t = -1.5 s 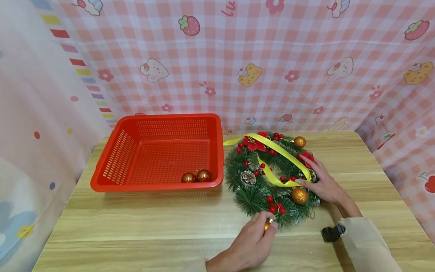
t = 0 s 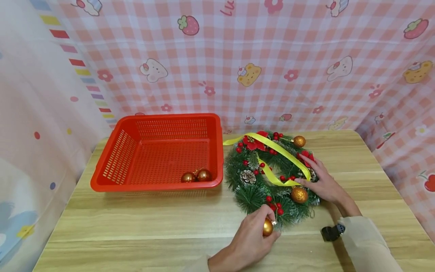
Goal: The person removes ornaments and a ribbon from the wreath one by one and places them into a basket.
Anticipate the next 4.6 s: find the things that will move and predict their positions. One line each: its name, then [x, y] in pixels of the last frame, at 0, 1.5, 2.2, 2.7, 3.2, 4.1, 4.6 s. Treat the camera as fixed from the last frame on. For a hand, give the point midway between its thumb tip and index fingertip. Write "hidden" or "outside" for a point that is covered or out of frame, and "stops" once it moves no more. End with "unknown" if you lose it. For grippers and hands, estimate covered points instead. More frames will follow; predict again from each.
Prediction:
smooth gold ball ornament: [267, 227] [281, 213] [271, 196] [246, 178] [215, 167] [181, 155] [174, 150]
left hand: [274, 223] [282, 209] [275, 192] [255, 179] [226, 166] [192, 150] [183, 146]

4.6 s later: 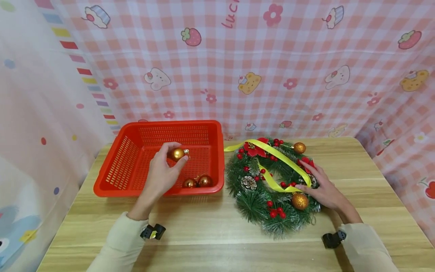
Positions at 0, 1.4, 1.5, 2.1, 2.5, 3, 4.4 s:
smooth gold ball ornament: [177, 154] [172, 167] stops
glittery gold ball ornament: [300, 201] [300, 201] [300, 201] [300, 201] [300, 201] [300, 202] [281, 181]
left hand: [185, 151] [215, 165] [226, 170] [281, 192] [292, 195] [301, 198] [283, 175]

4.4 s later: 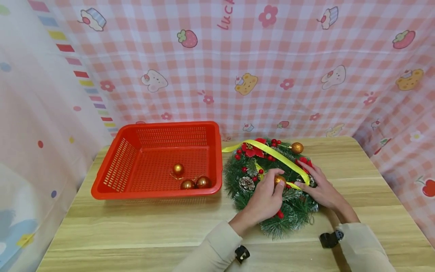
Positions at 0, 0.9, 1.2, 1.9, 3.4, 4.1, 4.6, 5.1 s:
glittery gold ball ornament: [279, 181] [275, 177] [274, 178] [275, 179] [275, 177] [274, 177] [273, 179] [270, 179]

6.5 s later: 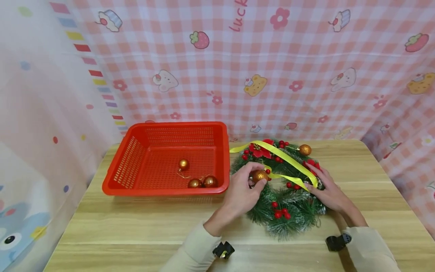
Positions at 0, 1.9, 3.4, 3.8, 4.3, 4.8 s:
glittery gold ball ornament: [260, 178] [194, 164] [208, 146] stops
left hand: [263, 172] [198, 160] [220, 167] [222, 167] [230, 171] [230, 172]
right hand: [301, 171] [299, 171] [300, 174] [300, 178] [297, 185] [282, 202]

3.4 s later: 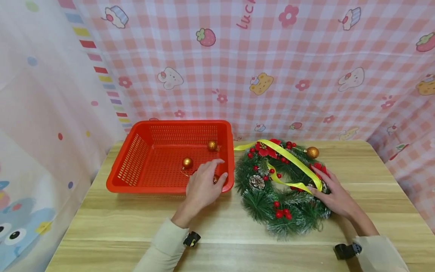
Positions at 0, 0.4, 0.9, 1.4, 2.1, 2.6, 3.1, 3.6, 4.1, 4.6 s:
left hand: [224, 166] [227, 166] [234, 171] stops
right hand: [305, 174] [305, 178] [302, 186] [287, 202] [277, 199] [267, 197] [265, 202] [271, 207] [260, 198] [260, 189]

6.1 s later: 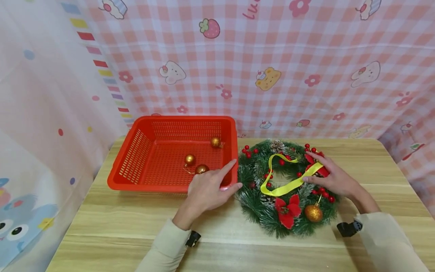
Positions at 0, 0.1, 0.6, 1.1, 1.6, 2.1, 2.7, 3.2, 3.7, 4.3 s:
glittery gold ball ornament: [313, 213] [313, 213] [313, 213] [313, 213] [313, 213] [313, 213] [300, 214] [300, 213] [308, 206] [320, 217]
left hand: [237, 170] [237, 170] [237, 170] [238, 170] [253, 171] [290, 191] [298, 201] [298, 203] [303, 198] [312, 207]

